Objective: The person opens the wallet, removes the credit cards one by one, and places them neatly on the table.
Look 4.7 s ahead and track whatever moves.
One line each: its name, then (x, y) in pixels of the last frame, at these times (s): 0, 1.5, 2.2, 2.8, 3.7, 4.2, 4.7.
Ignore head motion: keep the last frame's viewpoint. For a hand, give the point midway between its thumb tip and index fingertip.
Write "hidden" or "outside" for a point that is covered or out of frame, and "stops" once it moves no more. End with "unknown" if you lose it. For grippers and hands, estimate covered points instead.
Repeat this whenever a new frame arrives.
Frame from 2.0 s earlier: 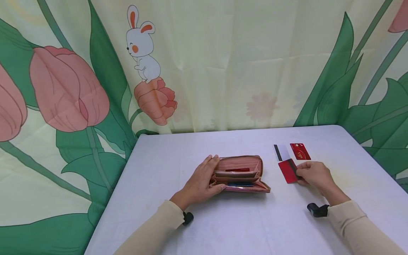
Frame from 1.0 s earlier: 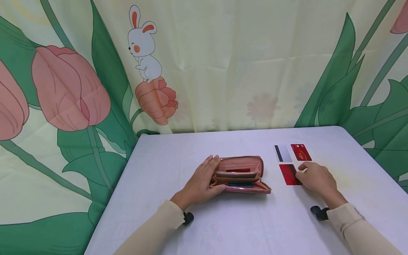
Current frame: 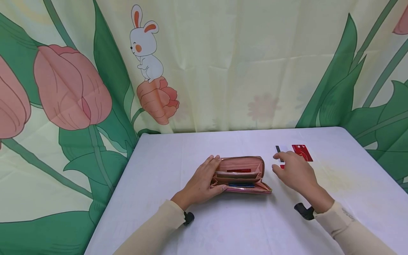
red VIP card: (239, 171) (238, 173) (237, 172) (243, 168) (275, 151) (308, 160) (315, 170)
right hand: (277, 164) (246, 175) (244, 174) (251, 166) (288, 151) (320, 159) (329, 170)

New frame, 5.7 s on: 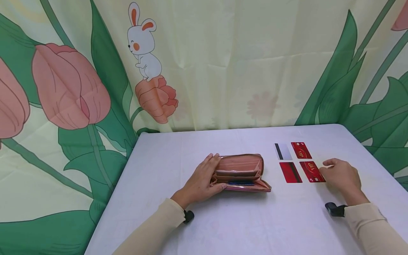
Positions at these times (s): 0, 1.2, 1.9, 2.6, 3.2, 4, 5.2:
blue card with silver stripe: hidden hidden hidden (236, 182) (231, 182) (246, 175) (309, 197)
right hand: (330, 169) (290, 152) (245, 167) (242, 181) (242, 184) (250, 171) (313, 186)

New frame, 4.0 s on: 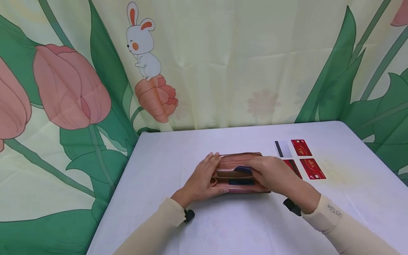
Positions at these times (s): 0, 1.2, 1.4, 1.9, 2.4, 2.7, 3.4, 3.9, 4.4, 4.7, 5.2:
blue card with silver stripe: (244, 171) (308, 193) (306, 197) (303, 199) (304, 195) stops
right hand: (250, 169) (313, 183) (313, 187) (313, 190) (311, 187) (308, 184) (279, 178) (255, 184) (249, 189) (247, 189) (248, 186)

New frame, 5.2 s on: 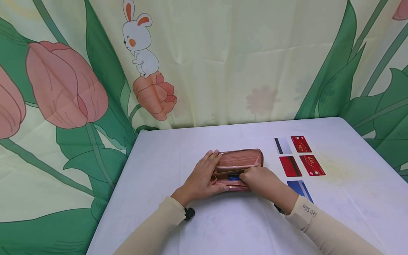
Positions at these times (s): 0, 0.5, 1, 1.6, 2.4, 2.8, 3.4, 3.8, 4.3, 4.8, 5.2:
blue card with silver stripe: (237, 178) (237, 175) (238, 175) (247, 175) (292, 168) (315, 178) (323, 192) (323, 194) stops
right hand: (247, 183) (248, 182) (248, 181) (255, 176) (305, 167) (330, 178) (338, 192) (336, 187) (294, 165) (258, 169) (256, 169)

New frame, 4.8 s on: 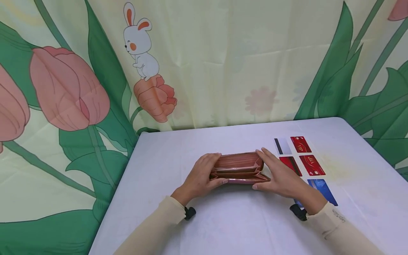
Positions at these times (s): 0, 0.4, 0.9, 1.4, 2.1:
left hand: (226, 168) (227, 169) (225, 172) (221, 173) (215, 165)

